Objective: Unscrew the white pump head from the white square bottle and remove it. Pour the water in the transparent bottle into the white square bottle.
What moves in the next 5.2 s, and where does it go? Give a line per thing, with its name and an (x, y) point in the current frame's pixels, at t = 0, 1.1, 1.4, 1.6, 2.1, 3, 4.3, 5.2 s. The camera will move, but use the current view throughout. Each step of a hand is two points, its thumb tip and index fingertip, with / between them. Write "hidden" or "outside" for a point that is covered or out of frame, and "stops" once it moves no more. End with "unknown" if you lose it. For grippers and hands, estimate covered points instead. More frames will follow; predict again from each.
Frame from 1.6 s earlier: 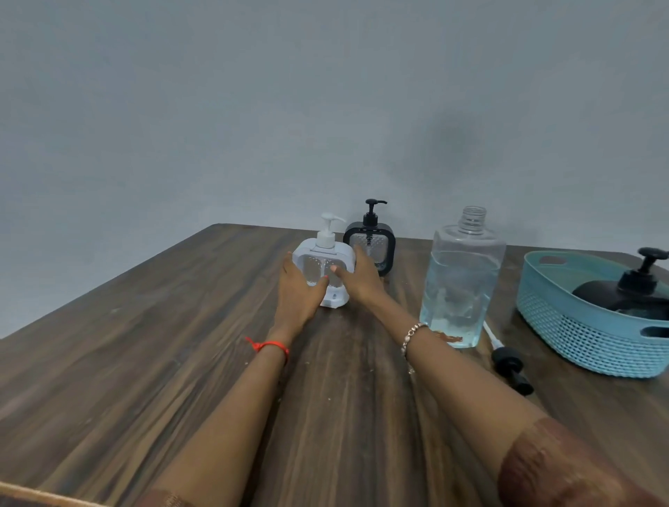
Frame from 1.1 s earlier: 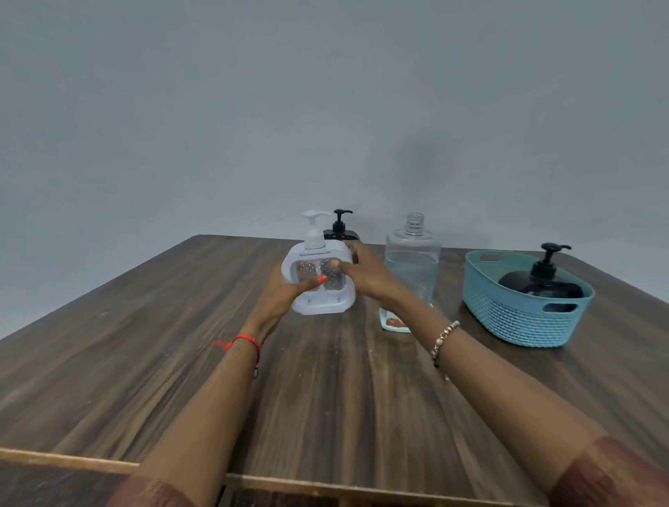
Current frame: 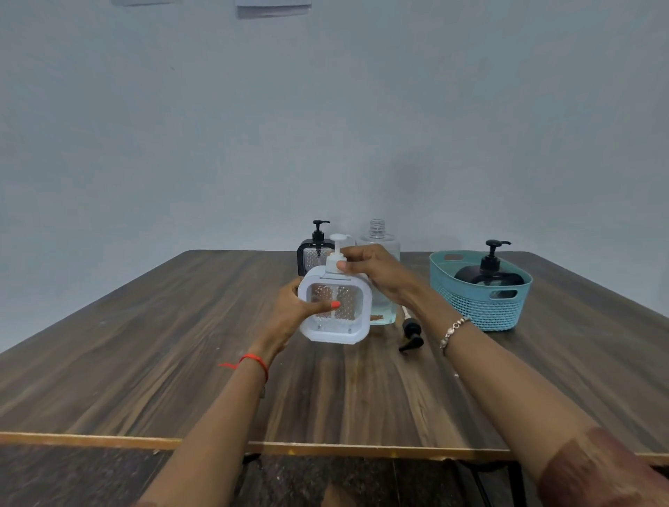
white square bottle: (336, 304) (336, 296) (339, 297) (337, 296) (336, 295) (320, 302) (316, 279) (321, 268)
white pump head: (338, 255) (333, 247) (336, 243) (335, 247) (334, 245) (361, 206) (337, 338) (337, 338)
tall transparent bottle: (379, 270) (379, 270) (379, 270) (379, 270) (379, 270) (379, 270) (377, 276) (390, 253)
left hand: (339, 308)/(326, 286) (338, 292)/(325, 277) (339, 289)/(324, 277) (336, 286)/(322, 276) (337, 285)/(323, 274) (321, 292)/(306, 284) (318, 271)/(298, 268) (331, 261)/(302, 255)
right hand: (337, 268)/(330, 260) (333, 254)/(335, 242) (323, 252)/(335, 249) (335, 253)/(337, 237) (331, 253)/(332, 241) (344, 214)/(353, 202) (370, 267)/(395, 240) (366, 255)/(386, 215)

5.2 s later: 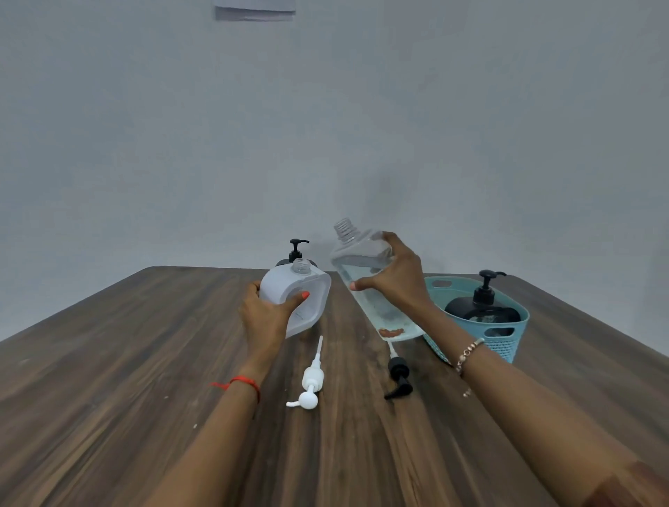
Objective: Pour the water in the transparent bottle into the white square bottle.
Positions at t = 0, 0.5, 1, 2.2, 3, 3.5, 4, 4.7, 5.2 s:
white square bottle: (296, 299) (311, 310) (314, 309) (315, 320) stops
tall transparent bottle: (375, 282) (396, 308) (405, 314) (413, 314) stops
left hand: (307, 292)/(274, 283) (326, 305)/(290, 294) (331, 309)/(296, 294) (330, 321)/(297, 309) stops
right hand: (347, 286)/(371, 240) (369, 314)/(376, 259) (380, 322)/(378, 268) (384, 326)/(376, 272) stops

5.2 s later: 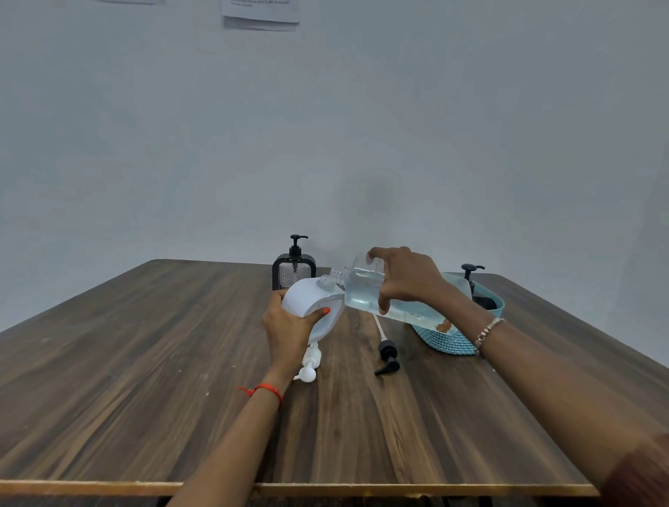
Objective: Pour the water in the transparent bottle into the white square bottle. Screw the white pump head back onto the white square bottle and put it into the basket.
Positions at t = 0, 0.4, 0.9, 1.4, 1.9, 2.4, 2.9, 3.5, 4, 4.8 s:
white square bottle: (315, 305) (314, 307) (307, 303) (298, 298) (289, 304) (285, 303) (282, 308) (303, 306) (318, 300) (336, 304)
white pump head: (311, 361) (311, 361) (311, 361) (311, 361) (311, 361) (311, 361) (309, 364) (336, 199) (321, 241) (336, 255)
tall transparent bottle: (400, 295) (400, 296) (391, 291) (370, 272) (352, 286) (352, 298) stops
left hand: (327, 306)/(298, 294) (328, 309)/(298, 296) (321, 300)/(289, 289) (305, 290)/(279, 283) (292, 296)/(270, 290) (287, 294)/(266, 287) (287, 298)/(263, 294) (306, 298)/(285, 291) (318, 290)/(302, 280) (334, 294)/(318, 281)
right hand: (376, 309)/(367, 262) (375, 309)/(367, 263) (368, 303)/(365, 257) (347, 277)/(365, 239) (338, 288)/(359, 262) (339, 278)/(386, 230) (318, 358)/(299, 357) (327, 211)/(328, 208) (306, 255)/(319, 262) (344, 250)/(352, 264)

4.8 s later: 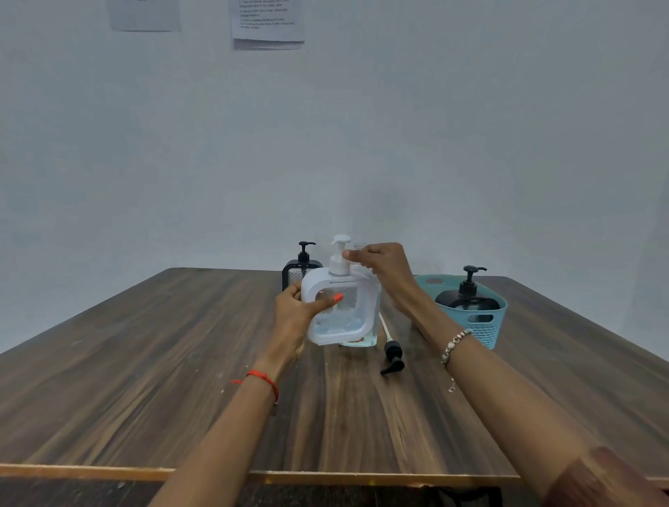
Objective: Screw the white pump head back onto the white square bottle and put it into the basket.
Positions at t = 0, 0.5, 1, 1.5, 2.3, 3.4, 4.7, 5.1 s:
white square bottle: (341, 305) (343, 307) (343, 306) (345, 305) (351, 309) (410, 299) (447, 275) (444, 286)
white pump head: (340, 258) (343, 255) (344, 256) (349, 250) (353, 254) (418, 251) (450, 243) (454, 266)
left hand: (339, 295)/(324, 284) (342, 296)/(327, 284) (342, 294)/(326, 282) (348, 293)/(329, 281) (355, 298)/(338, 286) (410, 285)/(398, 272) (443, 263)/(437, 257) (448, 287)/(442, 284)
right hand: (347, 253)/(355, 267) (330, 268)/(340, 266) (333, 267)/(335, 261) (326, 259)/(353, 266) (335, 262)/(348, 257) (427, 303)/(428, 279) (477, 264)/(470, 259) (479, 285)/(472, 282)

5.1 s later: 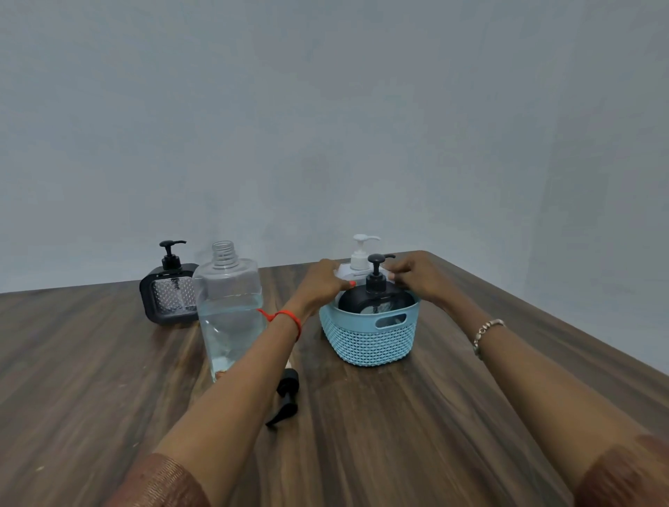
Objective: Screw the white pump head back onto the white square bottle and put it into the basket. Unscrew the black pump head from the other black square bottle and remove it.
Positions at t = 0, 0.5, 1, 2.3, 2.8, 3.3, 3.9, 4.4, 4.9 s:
black square bottle: (171, 294) (171, 294) (171, 294) (171, 294) (171, 294) (159, 296) (101, 373) (141, 401) (157, 406)
black pump head: (170, 256) (170, 256) (170, 256) (170, 256) (170, 256) (153, 253) (87, 302) (120, 332) (146, 334)
left hand: (354, 282)/(349, 278) (351, 279)/(340, 294) (357, 280)/(344, 297) (144, 329)/(142, 329) (159, 301)/(130, 292) (151, 297)/(137, 301) (101, 376)/(82, 351) (137, 413)/(123, 371) (149, 419)/(136, 382)
right hand: (391, 274)/(384, 270) (403, 282)/(388, 290) (410, 264)/(392, 264) (163, 338)/(176, 323) (182, 291)/(213, 273) (185, 292)/(187, 281) (113, 351)/(125, 345) (86, 354)/(110, 358) (143, 351)/(140, 331)

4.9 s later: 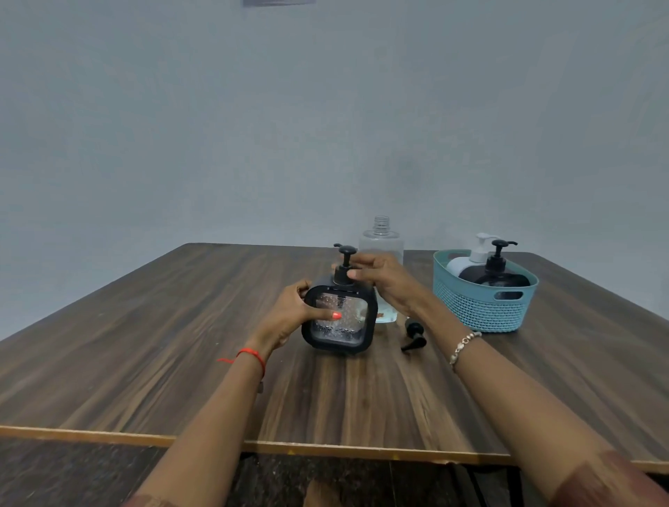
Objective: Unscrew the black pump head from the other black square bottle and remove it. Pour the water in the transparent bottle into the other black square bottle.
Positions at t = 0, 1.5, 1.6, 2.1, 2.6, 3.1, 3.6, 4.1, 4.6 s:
tall transparent bottle: (382, 261) (382, 261) (382, 261) (382, 261) (382, 261) (382, 261) (379, 272) (382, 251) (407, 256)
black square bottle: (340, 316) (326, 314) (317, 312) (287, 294) (295, 297) (305, 289) (311, 283) (312, 279) (329, 274)
black pump head: (345, 267) (346, 241) (351, 230) (341, 327) (344, 335) (324, 341) stops
left hand: (336, 322)/(328, 298) (326, 319)/(310, 295) (319, 315)/(302, 293) (294, 292)/(271, 279) (302, 295)/(278, 282) (312, 286)/(288, 276) (319, 282)/(295, 270) (321, 275)/(294, 266) (341, 277)/(309, 259)
right hand: (344, 276)/(337, 266) (338, 250)/(341, 242) (343, 239)/(348, 228) (354, 327)/(329, 316) (360, 329)/(328, 314) (386, 297)/(369, 289) (368, 269)/(393, 246) (362, 244)/(383, 219) (387, 262)/(388, 213)

